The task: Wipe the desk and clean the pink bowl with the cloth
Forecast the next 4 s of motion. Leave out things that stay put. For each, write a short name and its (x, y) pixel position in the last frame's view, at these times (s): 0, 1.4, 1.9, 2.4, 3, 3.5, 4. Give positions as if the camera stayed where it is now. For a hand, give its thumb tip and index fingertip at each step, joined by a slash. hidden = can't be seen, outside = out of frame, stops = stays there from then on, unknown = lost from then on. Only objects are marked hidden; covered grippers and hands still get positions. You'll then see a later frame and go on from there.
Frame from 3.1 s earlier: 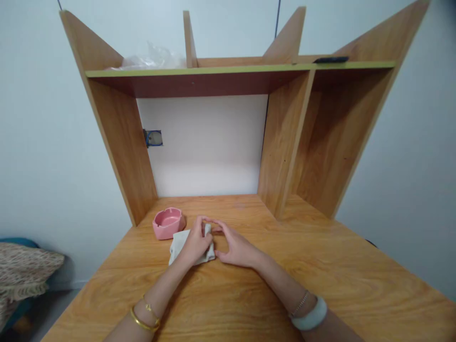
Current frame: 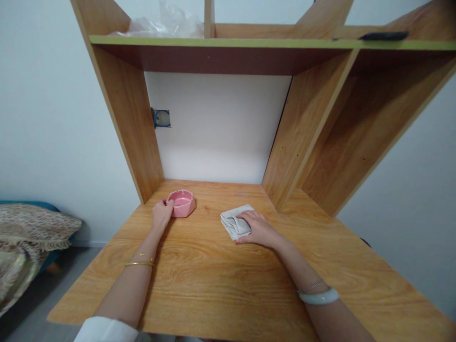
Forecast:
pink faceted bowl: (181, 203) (183, 202) (209, 217) stops
light grey cloth: (237, 222) (238, 222) (229, 225) (249, 227) (248, 247) (258, 240) (285, 175)
left hand: (171, 201)/(172, 205) (172, 201)/(173, 204) (199, 211)/(203, 213) (201, 214)/(204, 218) stops
right hand: (237, 244)/(235, 220) (240, 221)/(239, 222) (236, 210)/(233, 213) (253, 201)/(250, 213) (241, 226)/(244, 230) (263, 208)/(267, 216) (280, 162)/(280, 166)

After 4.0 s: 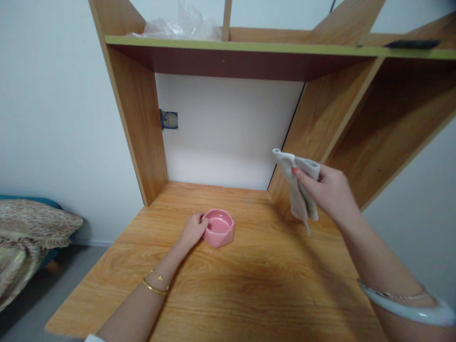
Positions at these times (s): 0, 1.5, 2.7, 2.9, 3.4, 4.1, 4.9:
pink faceted bowl: (218, 227) (238, 211) (233, 220) (235, 221) (232, 231) (236, 219) (238, 214)
light grey cloth: (300, 185) (259, 236) (255, 242) (255, 243) (263, 238) (254, 240) (253, 240)
left hand: (206, 221)/(210, 223) (229, 225)/(218, 204) (235, 237)/(224, 211) (237, 241)/(226, 213) (234, 243)/(228, 217) (236, 238)/(226, 209) (238, 235)/(225, 208)
right hand: (295, 171)/(294, 175) (241, 222)/(238, 223) unknown

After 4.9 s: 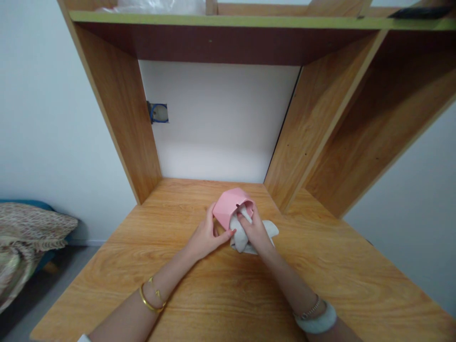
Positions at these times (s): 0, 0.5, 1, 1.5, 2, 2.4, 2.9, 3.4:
pink faceted bowl: (232, 208) (225, 220) (228, 216) (227, 212) (223, 227) (230, 211) (227, 221) (215, 212)
light grey cloth: (248, 234) (245, 234) (246, 233) (247, 235) (246, 237) (250, 237) (249, 231) (250, 224)
left hand: (232, 230)/(218, 203) (225, 234)/(216, 207) (225, 225)/(212, 195) (230, 232)/(218, 200) (222, 232)/(218, 205) (230, 228)/(214, 198) (227, 235)/(220, 206) (207, 209)/(206, 210)
right hand: (239, 212)/(243, 198) (237, 217)/(251, 195) (242, 217)/(250, 195) (235, 216)/(250, 198) (236, 223)/(242, 197) (239, 215)/(243, 200) (241, 215)/(253, 195) (252, 210)/(256, 201)

